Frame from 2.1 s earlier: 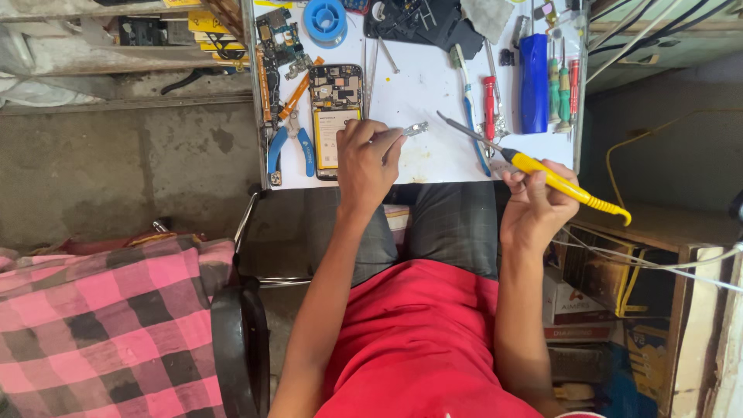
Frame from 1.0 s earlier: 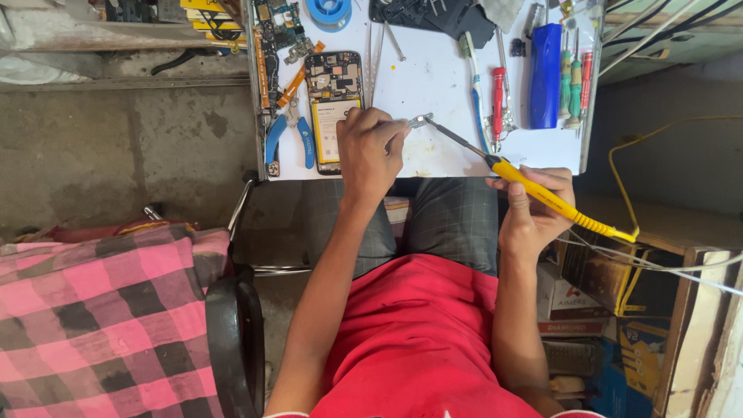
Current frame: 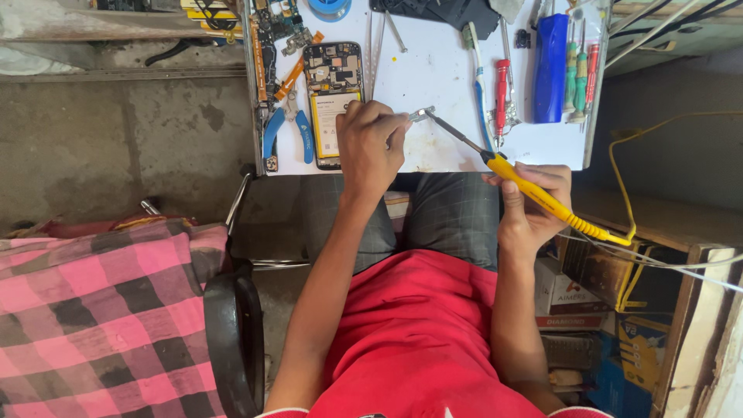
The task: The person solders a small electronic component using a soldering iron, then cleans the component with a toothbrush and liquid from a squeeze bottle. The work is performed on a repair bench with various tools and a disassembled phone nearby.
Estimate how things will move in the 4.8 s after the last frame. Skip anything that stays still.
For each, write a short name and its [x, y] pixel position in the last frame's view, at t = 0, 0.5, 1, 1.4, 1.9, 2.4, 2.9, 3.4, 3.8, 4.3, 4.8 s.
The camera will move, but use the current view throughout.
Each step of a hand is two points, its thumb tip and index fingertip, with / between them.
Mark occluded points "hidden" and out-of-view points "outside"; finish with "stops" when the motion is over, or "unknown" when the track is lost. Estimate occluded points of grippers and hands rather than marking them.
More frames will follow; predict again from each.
yellow soldering iron: [525, 185] [523, 186] [520, 186] [521, 186] [522, 181] [538, 165] [540, 168] [528, 191] [520, 194] stops
right hand: [507, 176]/[520, 174] [508, 178]/[521, 176] [502, 178]/[515, 175] [504, 179]/[518, 176] [510, 175]/[522, 172] [544, 170]/[557, 166] [545, 173]/[558, 169] [519, 188]/[532, 183] [510, 190]/[524, 185] [505, 191]/[518, 186] [503, 193]/[516, 188]

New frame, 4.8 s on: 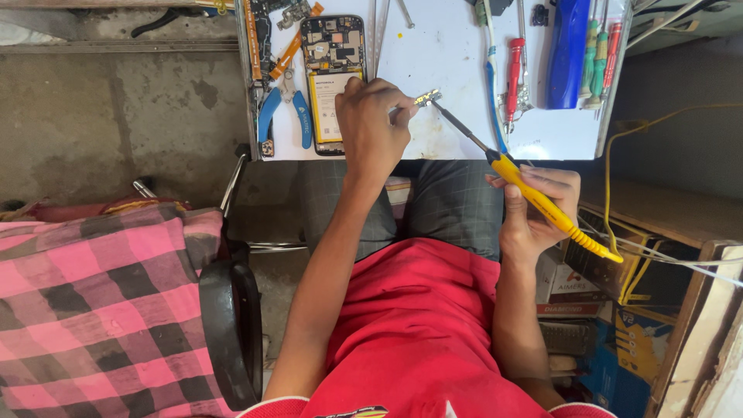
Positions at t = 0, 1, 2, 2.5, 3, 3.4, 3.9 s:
yellow soldering iron: [524, 185] [523, 185] [522, 188] [520, 189] [521, 189] [520, 189] [508, 198]
right hand: [509, 182]/[523, 177] [510, 181]/[524, 176] [507, 184]/[523, 180] [506, 181]/[520, 178] [509, 183]/[524, 178] [504, 182]/[521, 179] [486, 179]/[504, 181]

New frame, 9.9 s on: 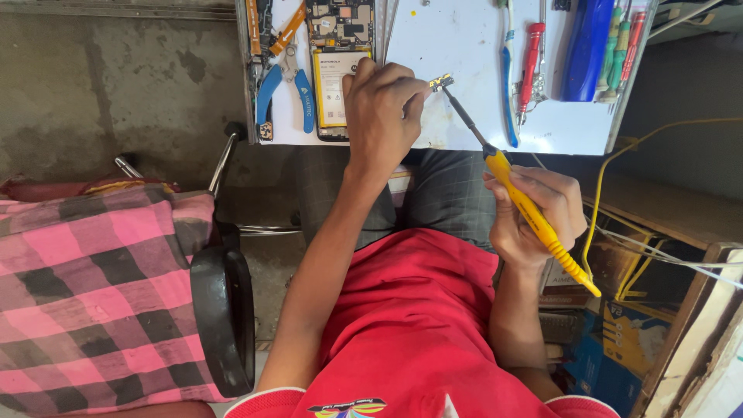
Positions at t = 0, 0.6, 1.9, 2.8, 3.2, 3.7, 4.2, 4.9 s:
yellow soldering iron: [517, 193] [515, 193] [517, 193] [516, 193] [515, 193] [516, 191] [545, 187] [543, 178]
right hand: [498, 174]/[515, 175] [496, 173]/[513, 174] [497, 172]/[514, 174] [497, 173]/[514, 174] [495, 171]/[513, 173] [497, 171]/[515, 172] [529, 173]/[544, 171] [527, 177]/[543, 170]

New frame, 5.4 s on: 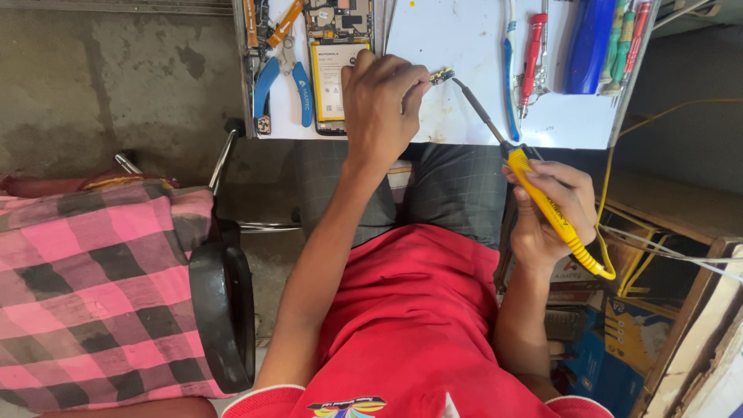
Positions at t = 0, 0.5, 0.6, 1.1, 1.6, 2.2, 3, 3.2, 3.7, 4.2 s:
yellow soldering iron: [531, 183] [519, 184] [520, 185] [515, 184] stops
right hand: [517, 177]/[529, 173] [507, 178]/[519, 176] [508, 177]/[518, 175] [505, 177]/[513, 176] stops

